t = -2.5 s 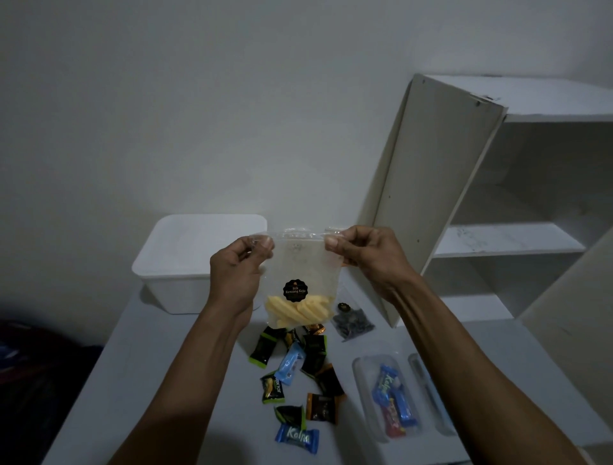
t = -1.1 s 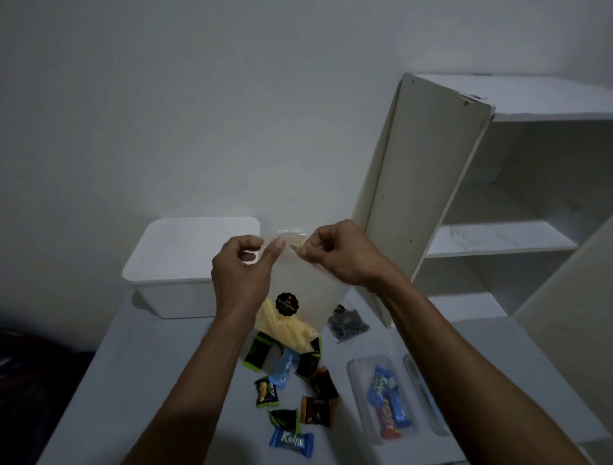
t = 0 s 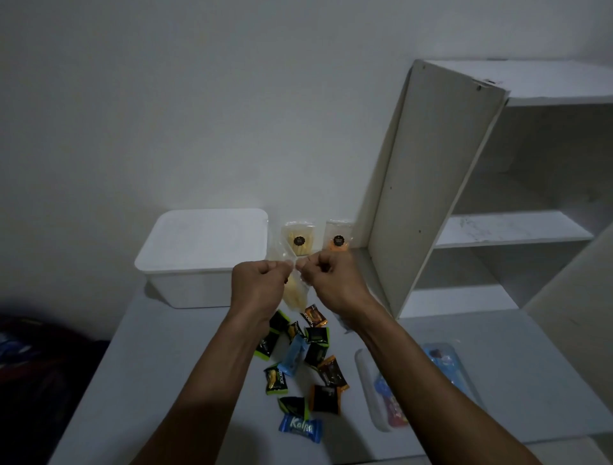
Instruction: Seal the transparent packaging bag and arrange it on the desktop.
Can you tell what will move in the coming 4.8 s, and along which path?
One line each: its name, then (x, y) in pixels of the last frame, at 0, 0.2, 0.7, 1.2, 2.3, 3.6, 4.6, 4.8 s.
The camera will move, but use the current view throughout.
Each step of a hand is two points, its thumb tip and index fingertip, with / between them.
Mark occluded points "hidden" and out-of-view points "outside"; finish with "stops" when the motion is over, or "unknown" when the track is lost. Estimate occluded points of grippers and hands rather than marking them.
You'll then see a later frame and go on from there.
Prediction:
clear zip bag of thick yellow snacks: (294, 286) (292, 290) (291, 294) (281, 295) (310, 234) (296, 233) stops
clear zip bag of dark snacks: (355, 308) (355, 308) (355, 308) (355, 308) (355, 308) (334, 302) (298, 295) (300, 299)
left hand: (293, 259)/(295, 272) (292, 260)/(294, 268) (281, 253)/(284, 261) (273, 255)/(272, 261) (290, 225)/(291, 225) (317, 280)/(312, 287) (276, 258)/(279, 260) (281, 257)/(283, 260)
right hand: (299, 259)/(298, 273) (302, 258)/(298, 275) (300, 273)/(299, 283) (296, 302)/(304, 293) (332, 222)/(333, 228) (344, 282)/(349, 277) (300, 254)/(303, 251) (290, 255)/(294, 254)

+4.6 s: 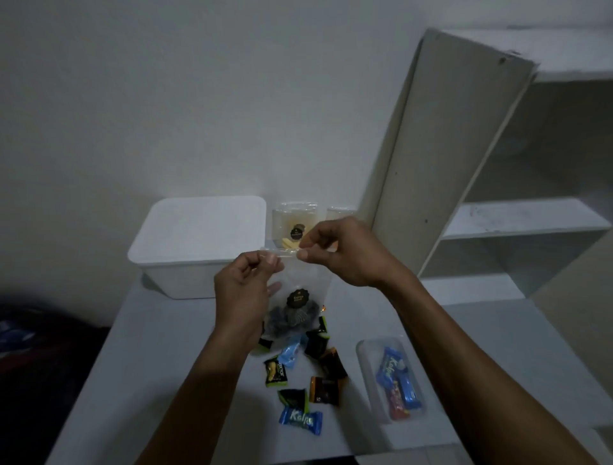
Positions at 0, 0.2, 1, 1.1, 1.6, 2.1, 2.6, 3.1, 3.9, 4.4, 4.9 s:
clear zip bag of dark snacks: (297, 295) (299, 300) (327, 285) (323, 285) (298, 294) (299, 285) (306, 281) (305, 294) (289, 292) (288, 302) (308, 310)
left hand: (272, 255)/(276, 258) (278, 256)/(280, 259) (311, 240)/(317, 242) (306, 240)/(311, 241) (276, 248)/(279, 249) (273, 241)/(276, 242) (269, 233)/(281, 239) (292, 238)/(288, 243) (272, 252)/(275, 261) (280, 268)/(279, 274) (278, 260)/(279, 255)
right hand: (299, 251)/(302, 247) (287, 254)/(291, 252) (329, 236)/(330, 239) (328, 234)/(331, 239) (311, 246)/(315, 250) (319, 237)/(329, 245) (343, 219)/(332, 240) (311, 248)/(316, 263) (300, 263)/(301, 275) (296, 278)/(297, 291) (326, 281)/(324, 291)

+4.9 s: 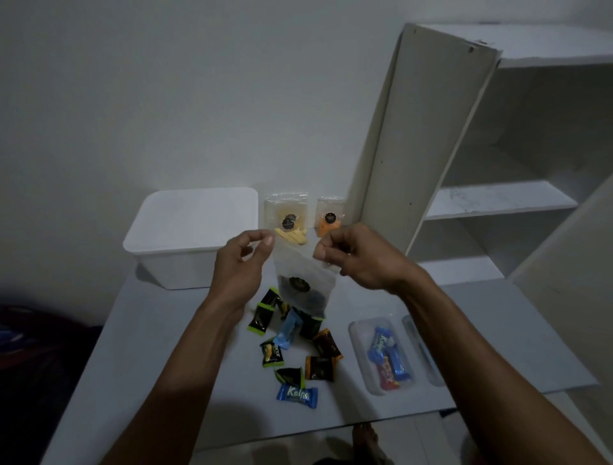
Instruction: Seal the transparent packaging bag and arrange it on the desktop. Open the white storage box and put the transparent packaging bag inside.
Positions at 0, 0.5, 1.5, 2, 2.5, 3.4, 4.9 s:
clear zip bag of dark snacks: (302, 281) (304, 280) (337, 224) stops
white storage box lid: (193, 220) (193, 220) (193, 220) (193, 220) (193, 220) (199, 220) (156, 322)
left hand: (272, 235)/(274, 231) (281, 237)/(283, 239) (321, 203)/(323, 203) (321, 201)/(313, 202) (298, 214)/(293, 214) (138, 231)/(122, 228) (72, 352)/(42, 324)
right hand: (318, 251)/(316, 260) (342, 254)/(341, 259) (355, 201)/(354, 206) (353, 204)/(356, 204) (330, 212)/(337, 209) (224, 224)/(249, 215) (178, 333)/(226, 309)

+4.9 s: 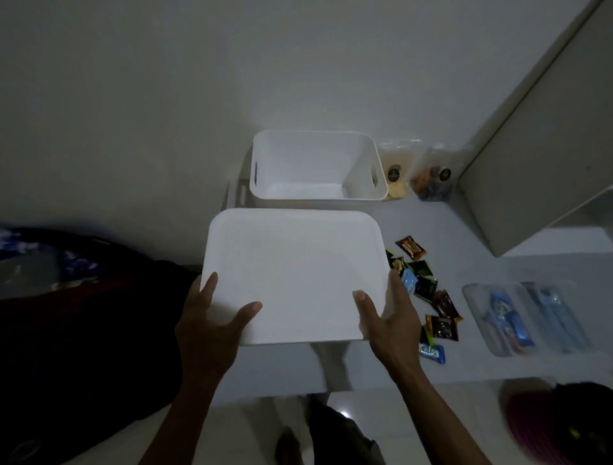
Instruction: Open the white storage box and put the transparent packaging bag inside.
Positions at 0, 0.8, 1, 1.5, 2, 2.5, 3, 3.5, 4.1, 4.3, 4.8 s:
clear zip bag of thick yellow snacks: (396, 173) (396, 173) (396, 173) (396, 173) (396, 173) (396, 173) (400, 172) (402, 177) (415, 146) (401, 126) (332, 110)
clear zip bag of dark snacks: (441, 175) (441, 175) (441, 175) (441, 175) (441, 175) (441, 175) (442, 175) (443, 176) (483, 142) (482, 112) (366, 117)
white storage box lid: (296, 275) (296, 307) (297, 307) (299, 287) stops
left hand: (257, 306)/(214, 274) (273, 337)/(240, 311) (273, 334)/(240, 311) (281, 327)/(250, 311) (389, 266)/(366, 246) (440, 174)/(416, 158) (406, 152)/(379, 137) (406, 155)/(393, 143) (421, 112)/(414, 116) (401, 80)/(394, 83) (334, 69)/(328, 73)
right hand: (359, 295)/(396, 272) (343, 322)/(365, 313) (343, 326)/(370, 310) (355, 323)/(376, 306) (433, 278)/(439, 271) (481, 189)/(484, 188) (464, 160)/(480, 144) (467, 163)/(464, 155) (505, 116)/(502, 115) (507, 73)/(510, 71) (385, 74)/(382, 72)

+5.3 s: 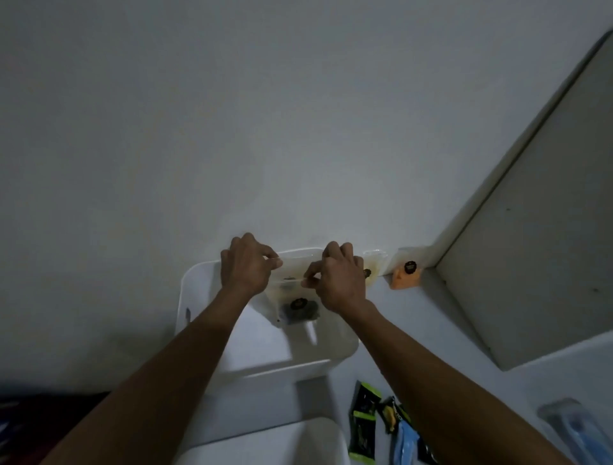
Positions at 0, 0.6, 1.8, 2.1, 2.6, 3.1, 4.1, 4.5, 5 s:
clear zip bag of thick yellow snacks: (285, 283) (291, 287) (301, 282) stops
small clear bag of thin yellow sticks: (371, 269) (371, 269) (371, 269) (369, 270) (371, 276) (370, 276) (336, 254) (290, 279) (302, 300)
small clear bag of orange snacks: (408, 269) (408, 269) (408, 269) (409, 267) (410, 267) (411, 268) (428, 248) (310, 320) (310, 323)
left hand: (279, 258)/(276, 258) (283, 261)/(277, 256) (375, 258)/(368, 252) (366, 268)/(360, 262) (366, 276)/(364, 270) (365, 277)/(365, 267) (331, 225)/(324, 230) (284, 255)/(279, 256) (301, 288)/(298, 287)
right hand: (303, 275)/(306, 270) (309, 273)/(313, 262) (436, 249)/(434, 239) (429, 254)/(424, 247) (433, 262)/(431, 256) (428, 257)/(429, 253) (438, 207)/(436, 209) (317, 277)/(317, 270) (314, 303)/(318, 305)

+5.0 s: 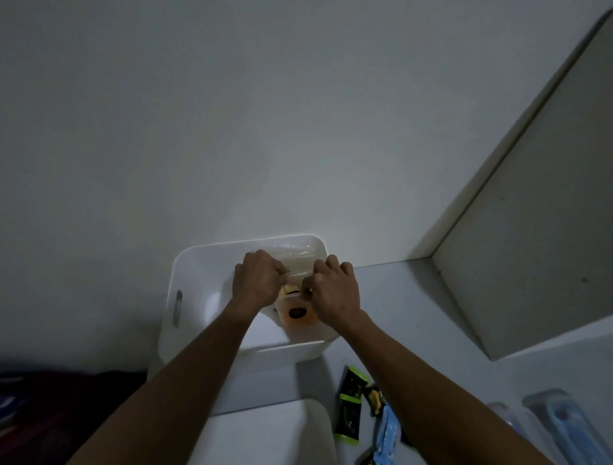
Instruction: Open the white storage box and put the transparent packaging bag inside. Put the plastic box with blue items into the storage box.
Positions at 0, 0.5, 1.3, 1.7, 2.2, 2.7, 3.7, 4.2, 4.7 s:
small clear bag of orange snacks: (298, 308) (300, 316) (337, 339) (365, 357) hidden hidden hidden hidden hidden
clear plastic lid with blue label: (569, 430) (569, 430) (569, 430) (569, 430) (569, 430) (566, 445) (520, 457) (522, 456) outside
clear plastic box of blue and red candies: (506, 419) (506, 419) (506, 419) (506, 419) (506, 419) (506, 419) (506, 419) outside outside
left hand: (290, 273)/(287, 272) (295, 281)/(294, 279) (346, 309)/(330, 288) (520, 419)/(480, 379) outside/(586, 434) outside/(567, 429) outside/(517, 454) outside/(526, 455) outside
right hand: (302, 288)/(306, 290) (308, 289)/(312, 287) (397, 322)/(402, 305) outside/(608, 388) outside outside outside/(593, 445) outside/(595, 444) outside

